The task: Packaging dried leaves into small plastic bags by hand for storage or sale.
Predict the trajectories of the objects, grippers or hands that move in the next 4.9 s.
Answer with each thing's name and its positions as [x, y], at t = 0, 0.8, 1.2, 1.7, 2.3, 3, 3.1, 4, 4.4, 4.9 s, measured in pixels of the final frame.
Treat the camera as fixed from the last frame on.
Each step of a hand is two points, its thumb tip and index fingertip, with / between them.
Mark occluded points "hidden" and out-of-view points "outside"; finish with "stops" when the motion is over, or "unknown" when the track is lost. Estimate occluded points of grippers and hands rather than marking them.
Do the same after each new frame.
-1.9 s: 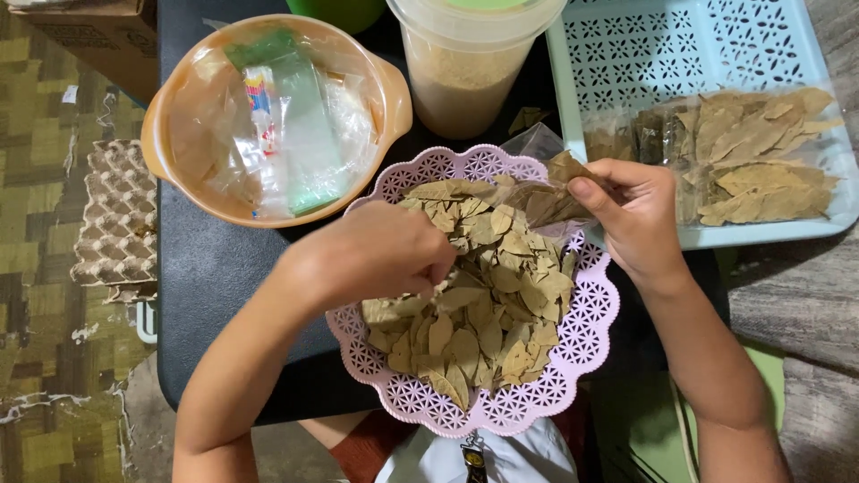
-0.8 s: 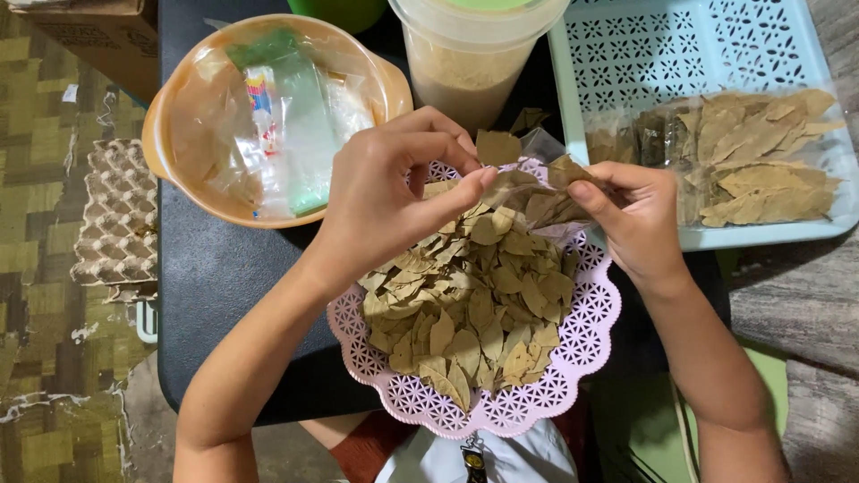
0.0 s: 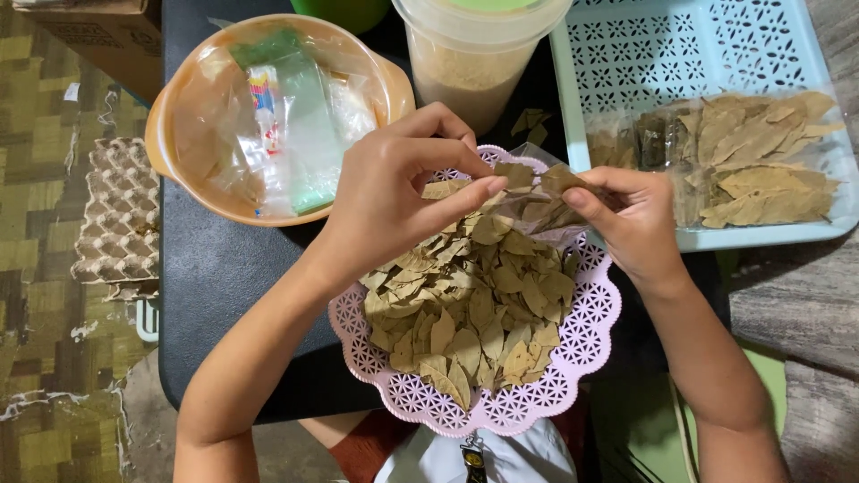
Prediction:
small clear plastic bag of leaves: [545, 196] [548, 210] [548, 210] [544, 201] [563, 186] [655, 207] [663, 188] [634, 181] [646, 189] [633, 179]
dried bay leaf: [514, 176] [526, 195] [529, 196] hidden hidden hidden hidden hidden hidden hidden
left hand: [504, 183]/[495, 183] [513, 198]/[511, 197] [516, 207]/[510, 200] [535, 242]/[517, 181] [527, 197]/[522, 185] [614, 198]/[608, 198] [639, 167]/[631, 157] [618, 136]/[617, 130] [647, 150]/[660, 115] [357, 168]/[347, 144]
right hand: [566, 194]/[558, 184] [563, 201]/[555, 190] [561, 202]/[553, 194] [569, 197]/[562, 186] [664, 208]/[614, 175] outside outside/[646, 471] outside/[682, 473] [662, 465]/[649, 445] [636, 435]/[617, 418]

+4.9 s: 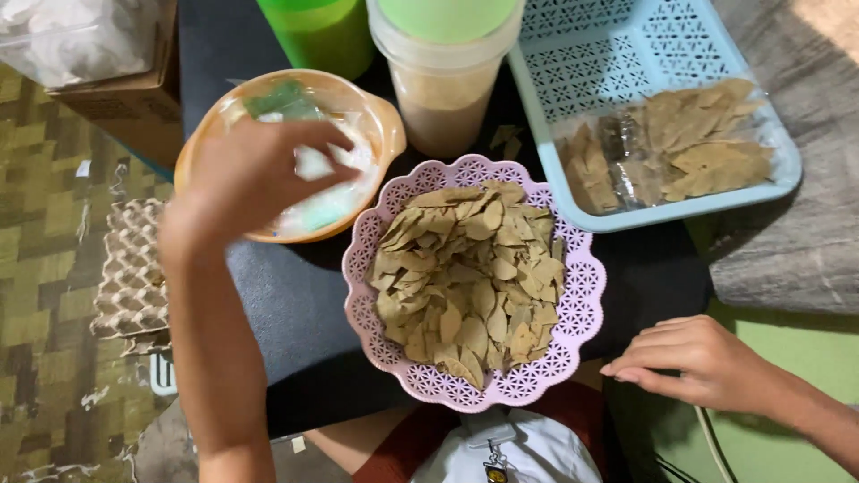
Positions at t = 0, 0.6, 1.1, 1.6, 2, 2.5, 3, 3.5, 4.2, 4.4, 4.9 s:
small clear plastic bag: hidden hidden hidden [361, 147] [420, 189] [441, 174] [451, 189] [454, 195] [432, 355] [460, 412] outside
pink scalloped basket of dried leaves: [474, 283] [474, 283] [474, 283] [474, 283] [474, 283] [474, 283] [474, 283] [474, 283] [479, 247] [481, 265] [484, 333]
left hand: [355, 175]/[346, 159] [337, 207]/[283, 184] [322, 171]/[308, 163] [342, 149]/[343, 151] [376, 170]/[370, 183] [429, 186]/[415, 178] [444, 178]/[430, 168] [453, 187]/[436, 174] [397, 352]/[395, 349] [412, 416]/[414, 414] outside
right hand: [623, 383]/[606, 374] [591, 329]/[568, 337] [489, 170]/[484, 195] [439, 131]/[433, 90] [473, 258]/[407, 139] [454, 126]/[438, 124] [459, 185]/[454, 175] [453, 189]/[440, 175] [544, 399]/[541, 383] [548, 409]/[554, 403] outside/[622, 482]

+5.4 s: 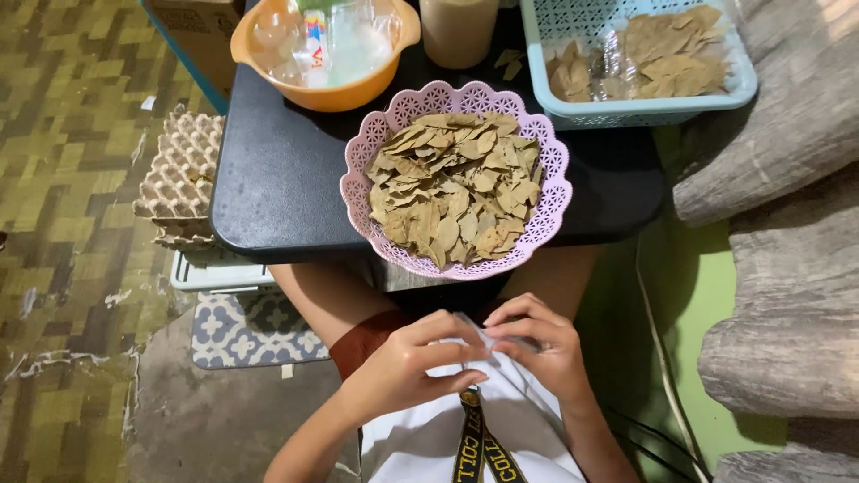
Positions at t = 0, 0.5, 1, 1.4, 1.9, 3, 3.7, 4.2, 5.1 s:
small clear plastic bag: [481, 335] [489, 326] [474, 339] [484, 349] [487, 330] [504, 317] [505, 318] [501, 316] [514, 332]
dried bay leaf: hidden hidden hidden hidden hidden [430, 195] [481, 324] [504, 323] [526, 343]
left hand: [485, 379]/[486, 358] [490, 359]/[507, 339] [493, 372]/[509, 349] [490, 374]/[516, 344] [478, 355]/[495, 329] [421, 196]/[426, 189] [464, 325]/[467, 321] [489, 346]/[487, 325] [494, 332]/[506, 334]
right hand: [493, 347]/[488, 335] [511, 341]/[499, 323] [505, 358]/[502, 335] [500, 385]/[502, 318] [496, 349]/[485, 312] [516, 334]/[513, 303] [498, 335]/[498, 303] [492, 331]/[494, 299] [573, 328]/[514, 304]

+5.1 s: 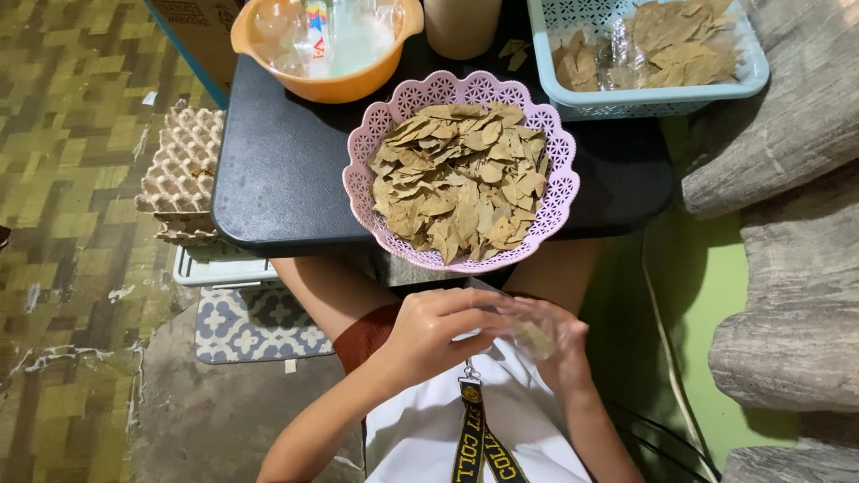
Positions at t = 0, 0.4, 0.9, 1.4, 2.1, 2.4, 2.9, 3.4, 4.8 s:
dried bay leaf: [533, 335] [531, 322] [532, 333] [549, 328] [552, 333] [552, 333] [553, 334] [556, 332] hidden
dried bay leaf: hidden hidden hidden hidden hidden hidden hidden [468, 157] [514, 326]
left hand: [501, 323]/[514, 325] [502, 328]/[508, 331] [503, 342]/[502, 345] [442, 282]/[455, 264] [453, 180]/[465, 167] [432, 202]/[433, 190] [467, 161]/[471, 140] [454, 158]/[452, 155] [480, 335]/[500, 336]
right hand: [581, 320]/[520, 297] [551, 308]/[526, 298] [549, 316]/[517, 301] [576, 309]/[547, 298] [576, 314]/[546, 302] [576, 315]/[547, 303] [578, 314]/[548, 302] [581, 313]/[549, 297] [526, 316]/[495, 319]

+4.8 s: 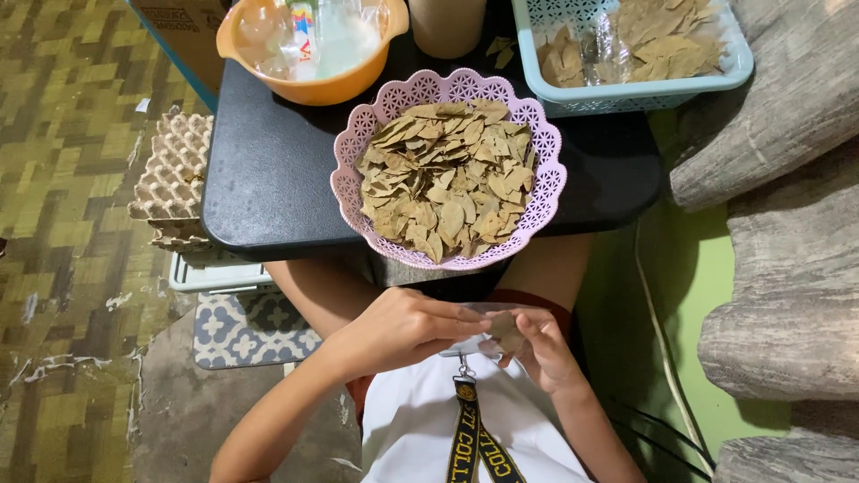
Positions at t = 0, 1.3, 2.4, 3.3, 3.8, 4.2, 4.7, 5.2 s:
small clear plastic bag: [497, 326] [511, 324] [518, 319] [519, 320] [517, 317] [519, 309] stops
dried bay leaf: [499, 323] [522, 325] [538, 334] [540, 332] [538, 330] [538, 324] [535, 325] hidden
dried bay leaf: hidden hidden hidden hidden [449, 105] [458, 149] [463, 293] [496, 307]
left hand: [466, 333]/[486, 334] [474, 367]/[508, 325] [505, 109]/[472, 110] [495, 105]/[480, 106] [441, 83]/[448, 84] [436, 143]/[443, 132] [441, 291]/[449, 276] [471, 300]/[475, 295]
right hand: [516, 313]/[486, 317] [515, 309]/[501, 308] [546, 314]/[523, 307] [544, 309]/[526, 302] [541, 307]/[520, 303] [544, 300]/[520, 293] [543, 299]/[519, 293] [536, 302]/[515, 293]

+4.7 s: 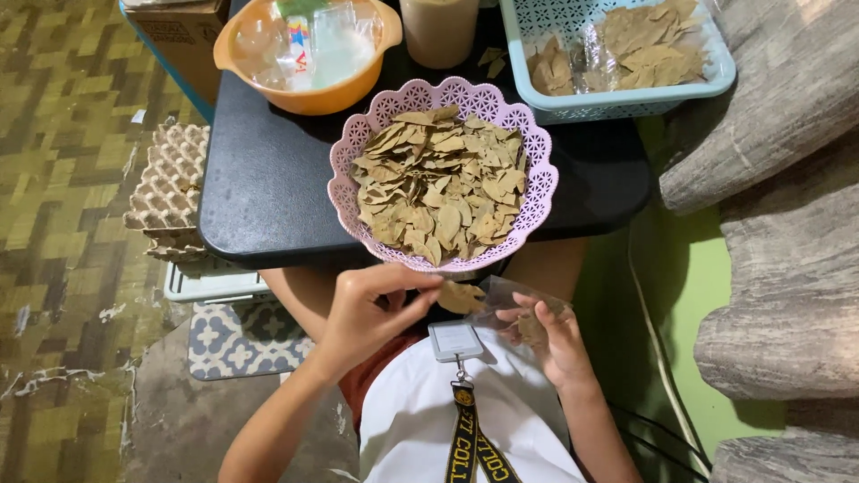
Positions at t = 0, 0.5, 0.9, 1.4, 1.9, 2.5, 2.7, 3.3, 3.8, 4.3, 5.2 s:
dried bay leaf: [460, 297] [493, 311] [503, 324] [507, 327] stops
dried bay leaf: hidden hidden hidden hidden hidden hidden hidden [426, 154] [430, 189] [438, 226] [455, 311]
left hand: [439, 296]/[446, 280] [468, 305]/[472, 299] [476, 318]/[479, 318] [474, 326]/[477, 320] [459, 317]/[464, 312] [384, 152]/[381, 145] [385, 152]/[378, 141] [404, 155]/[401, 163] [417, 183]/[418, 172] [433, 205]/[429, 201] [434, 319]/[436, 298]

